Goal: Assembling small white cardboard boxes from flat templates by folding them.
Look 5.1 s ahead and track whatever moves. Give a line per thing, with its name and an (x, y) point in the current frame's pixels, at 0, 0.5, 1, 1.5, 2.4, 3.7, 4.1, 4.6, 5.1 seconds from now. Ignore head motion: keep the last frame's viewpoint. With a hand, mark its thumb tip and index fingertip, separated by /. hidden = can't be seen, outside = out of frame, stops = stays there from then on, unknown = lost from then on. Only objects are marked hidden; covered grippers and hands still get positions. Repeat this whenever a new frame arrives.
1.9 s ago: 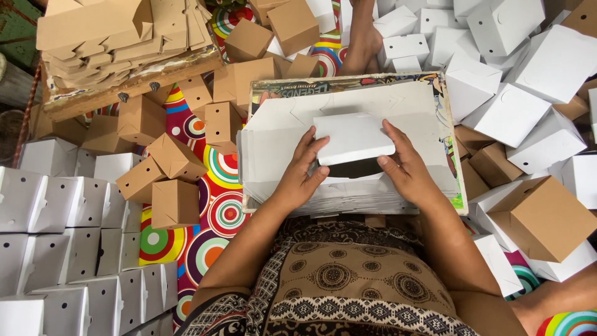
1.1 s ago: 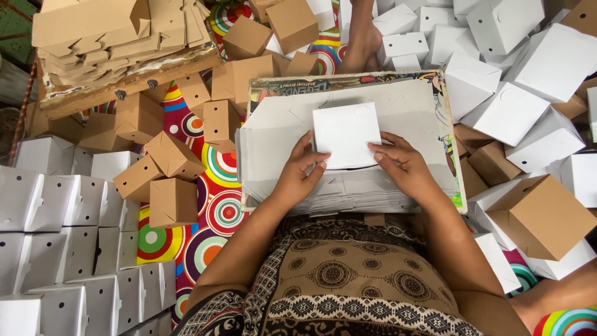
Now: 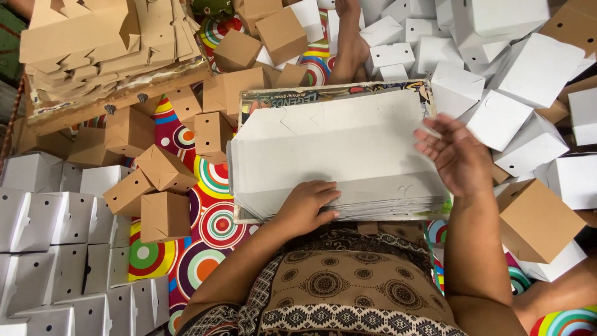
folded white cardboard box: (504, 16) (477, 59) stops
white cardboard box template: (331, 154) (334, 152) (334, 147) (323, 153) (308, 150) (280, 147) (296, 149) (301, 151) (340, 156)
left hand: (336, 212)/(339, 192) (329, 205)/(332, 194) (331, 194)/(342, 173) (324, 178)/(329, 176) (335, 176)/(341, 180) (308, 158)/(301, 151) (310, 161)/(299, 150) (334, 167)/(315, 145) (340, 209)/(346, 185)
right hand: (458, 136)/(444, 116) (387, 194)/(381, 187) (377, 174)/(378, 175) (397, 203)/(409, 168) (361, 175)/(359, 185) (331, 171)/(342, 147) (337, 164)/(326, 162) (336, 155)/(325, 148) (373, 108)/(371, 102)

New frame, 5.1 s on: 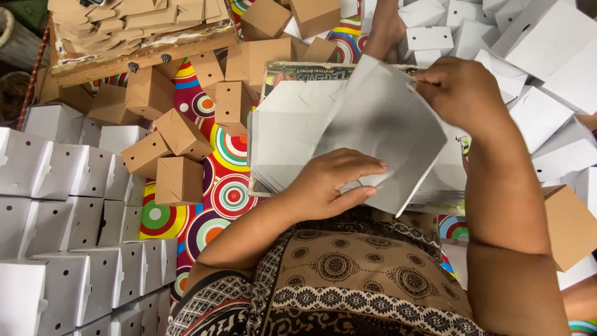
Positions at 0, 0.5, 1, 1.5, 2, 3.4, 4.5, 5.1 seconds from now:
white cardboard box template: (378, 135) (381, 125) (399, 116) (405, 106) (401, 119) (360, 118) (338, 107) (368, 112)
left hand: (370, 192)/(380, 167) (317, 156)/(333, 142) (326, 137)/(328, 136) (341, 142)/(342, 137) (349, 165)/(363, 163) (382, 154)/(383, 151) (347, 118)/(347, 108) (352, 150)/(346, 157)
right hand: (416, 89)/(414, 83) (409, 96)/(420, 93) (446, 110)/(444, 102) (407, 157)/(407, 139) (426, 153)/(422, 153) (392, 152)/(392, 147) (393, 163)/(391, 143) (380, 144)/(384, 138)

